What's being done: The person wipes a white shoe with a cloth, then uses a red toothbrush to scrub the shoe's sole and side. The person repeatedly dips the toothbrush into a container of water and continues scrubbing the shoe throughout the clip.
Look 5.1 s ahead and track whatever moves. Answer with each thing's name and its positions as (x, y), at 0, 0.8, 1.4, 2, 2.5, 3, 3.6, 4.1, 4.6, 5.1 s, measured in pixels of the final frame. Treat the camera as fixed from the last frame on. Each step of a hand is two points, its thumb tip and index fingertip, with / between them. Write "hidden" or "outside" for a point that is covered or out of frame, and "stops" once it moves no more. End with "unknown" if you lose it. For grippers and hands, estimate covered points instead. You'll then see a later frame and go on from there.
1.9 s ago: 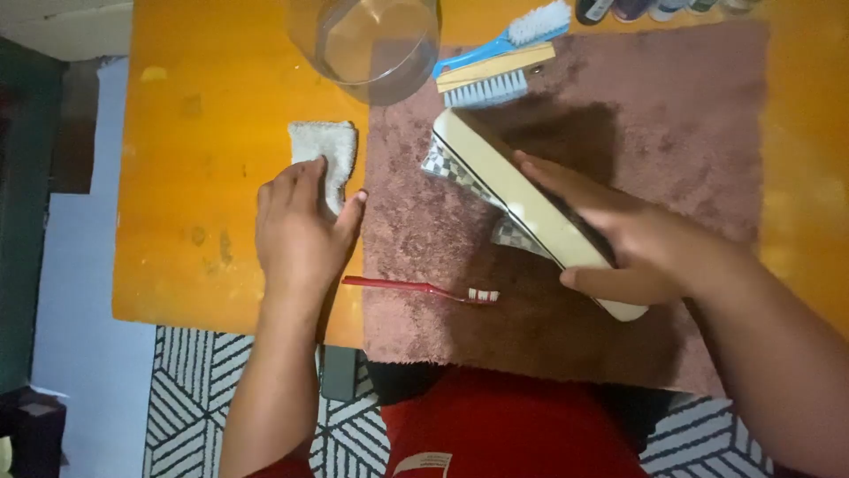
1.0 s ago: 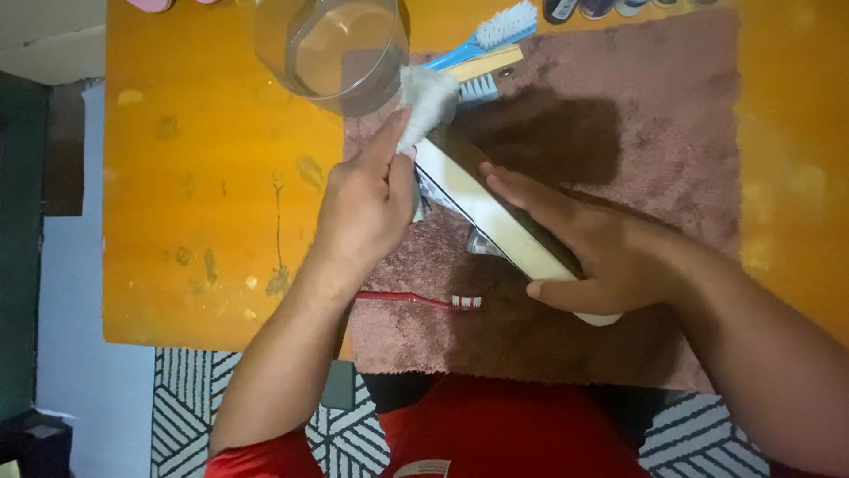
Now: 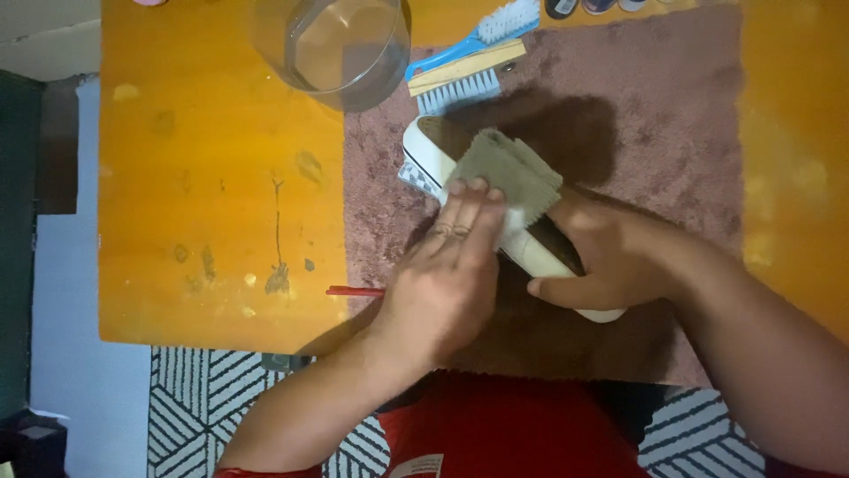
checkered shoe with white sole: (515, 239) (517, 237) (496, 201) (518, 204) (599, 181) (580, 220) (556, 271) (566, 255) (571, 250) (582, 251)
folded white cloth: (504, 183) (522, 186) (565, 238) (342, 244) (302, 193) (294, 216) stops
red toothbrush: (377, 292) (377, 292) (377, 292) (377, 292) (377, 292) (392, 312) (378, 300) (231, 157) (255, 54) (277, 47)
left hand: (466, 248)/(494, 198) (469, 238)/(488, 196) (552, 299)/(568, 256) (318, 275)/(325, 236) (325, 233)/(297, 193) (398, 326)/(391, 286) (367, 303)/(371, 294) (220, 193)/(217, 168) (242, 62)/(246, 71) (254, 57)/(258, 73)
right hand: (532, 287)/(497, 204) (559, 292)/(547, 234) (579, 309)/(568, 288) (580, 289)/(594, 220) (682, 240)/(722, 195) unknown

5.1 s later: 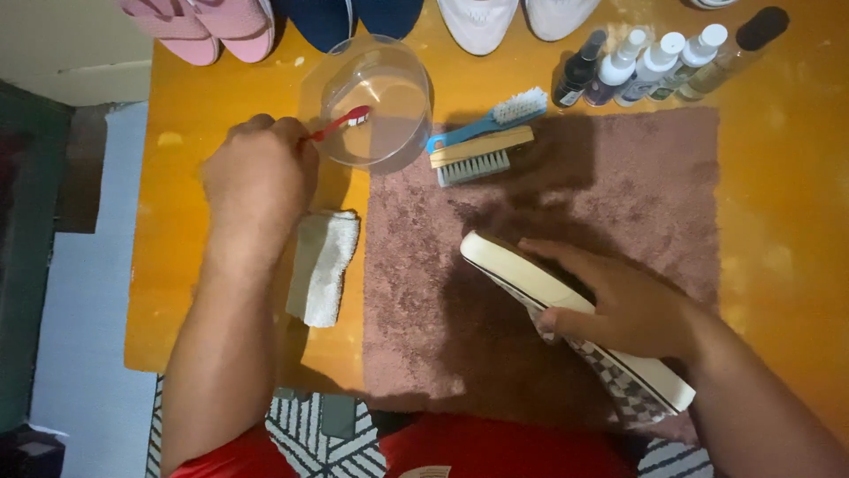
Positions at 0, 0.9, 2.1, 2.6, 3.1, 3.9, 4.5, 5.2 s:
checkered shoe with white sole: (578, 321) (574, 312) (578, 300) (575, 301) (579, 300) stops
red toothbrush: (322, 133) (456, 178) (465, 235) (463, 233) (465, 240) (461, 235) stops
left hand: (301, 139)/(302, 147) (419, 226)/(430, 200) (448, 244)/(455, 231) (445, 248)/(452, 233) (448, 254)/(454, 241) (445, 247)/(449, 234) stops
right hand: (541, 315)/(520, 243) (556, 324)/(540, 230) (555, 286)/(552, 221) (558, 287)/(550, 225) (561, 282)/(554, 222) (564, 281)/(558, 223) (569, 278)/(566, 221) (569, 279)/(567, 222)

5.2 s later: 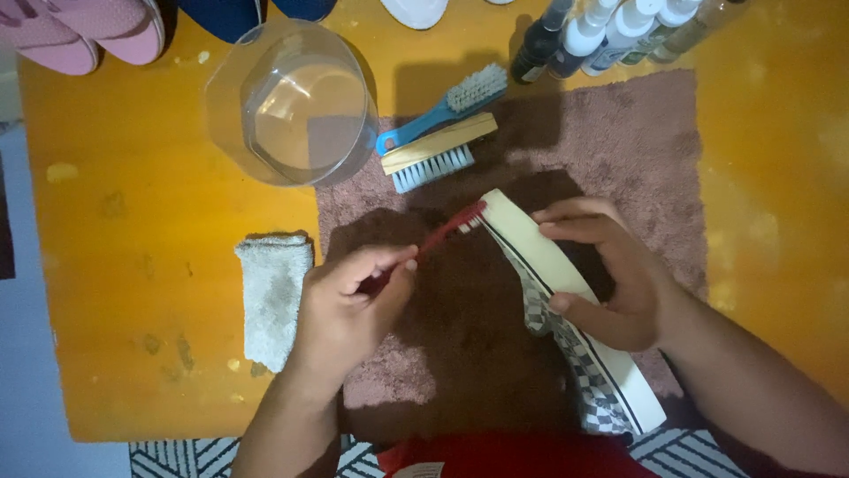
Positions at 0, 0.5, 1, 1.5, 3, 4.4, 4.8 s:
red toothbrush: (427, 246) (428, 248) (437, 261) (430, 250) (441, 264) (455, 264) (440, 252)
left hand: (411, 272)/(416, 256) (411, 275)/(413, 256) (413, 281)/(416, 268) (413, 279)/(413, 268) (420, 283)/(418, 275) (430, 282)/(425, 284) (427, 278)/(422, 276)
right hand: (556, 294)/(546, 230) (544, 305)/(540, 262) (544, 304)/(534, 265) (546, 303)/(539, 259) (550, 298)/(545, 254) (556, 293)/(551, 250) (564, 288)/(558, 245)

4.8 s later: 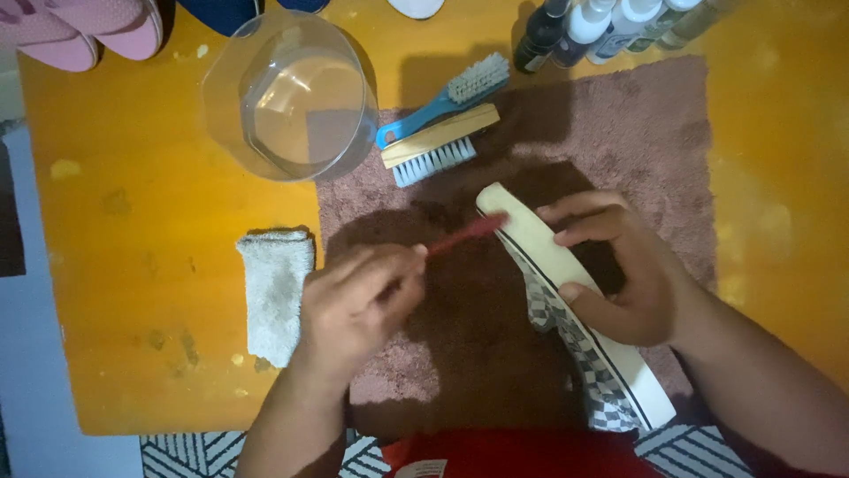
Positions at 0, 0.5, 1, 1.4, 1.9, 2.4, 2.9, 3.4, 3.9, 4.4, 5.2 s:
red toothbrush: (439, 247) (451, 262) (445, 257) (440, 250) (443, 254) (434, 242) (424, 237) (436, 245) (447, 258) (419, 231) (445, 254)
left hand: (427, 273)/(421, 271) (425, 277)/(425, 274) (421, 273)/(421, 267) (420, 272)/(421, 262) (419, 274)/(419, 265) (409, 265)/(413, 252) (409, 266)/(409, 255) (415, 270)/(416, 260) (419, 276)/(420, 277) (402, 259)/(402, 243) (421, 276)/(421, 267)
right hand: (567, 283)/(560, 239) (568, 281)/(562, 238) (570, 282)/(562, 238) (569, 281)/(563, 237) (554, 290)/(549, 245) (548, 296)/(541, 251) (548, 296)/(543, 250) (548, 293)/(547, 246) (550, 295)/(551, 250) stops

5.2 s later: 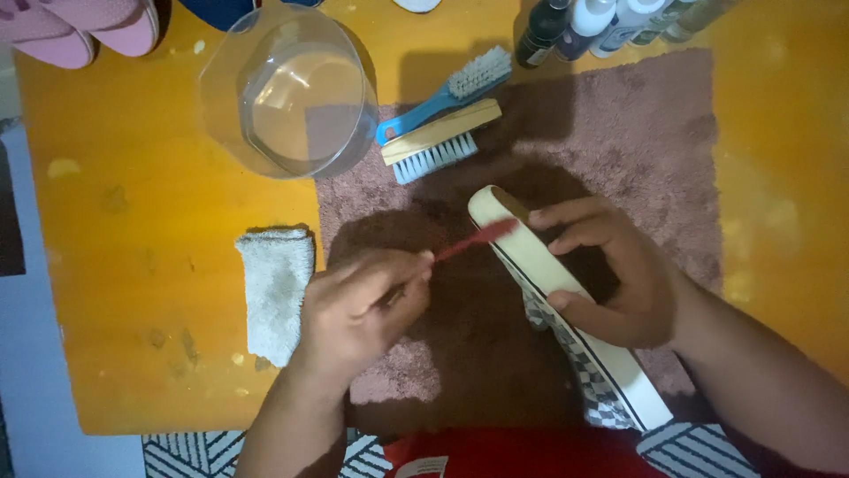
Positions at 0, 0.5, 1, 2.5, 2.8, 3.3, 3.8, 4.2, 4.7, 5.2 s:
red toothbrush: (447, 252) (433, 241) (445, 253) (452, 260) (453, 258) (439, 246) (428, 236) (428, 236) (420, 228) (427, 234)
left hand: (422, 274)/(423, 265) (414, 268)/(415, 259) (421, 274)/(421, 272) (428, 278)/(425, 275) (427, 274)/(425, 273) (416, 269)/(415, 260) (411, 266)/(411, 249) (407, 262)/(409, 247) (403, 255)/(407, 240) (407, 265)/(409, 249)
right hand: (554, 291)/(558, 247) (556, 291)/(558, 247) (556, 291)/(557, 247) (566, 281)/(565, 238) (572, 278)/(569, 234) (571, 278)/(570, 234) (570, 280)/(566, 234) (565, 288)/(563, 240) (551, 296)/(550, 249) (551, 295)/(548, 249)

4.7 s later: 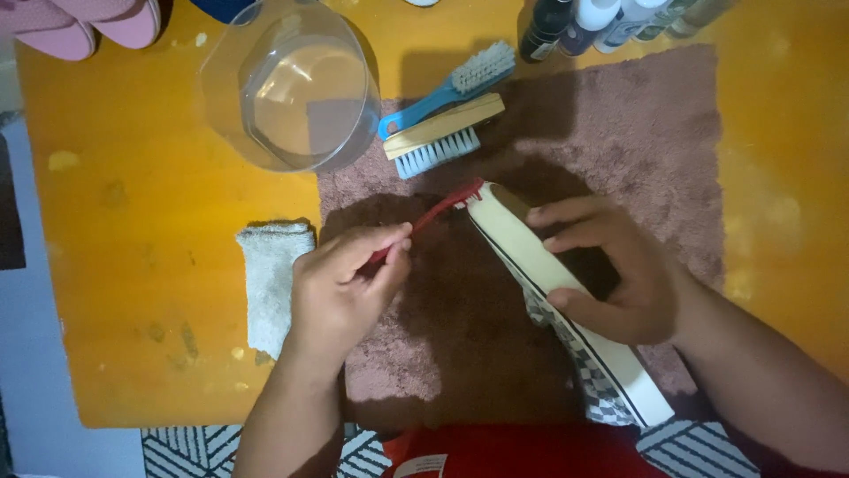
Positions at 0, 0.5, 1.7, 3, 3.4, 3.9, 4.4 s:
red toothbrush: (423, 222) (430, 228) (426, 230) (447, 250) (434, 238) (449, 254) (438, 240)
left hand: (405, 248)/(409, 233) (409, 259)/(412, 242) (407, 257)/(410, 242) (421, 269)/(422, 262) (411, 264)/(416, 254) (423, 273)/(423, 263) (416, 264)/(419, 253)

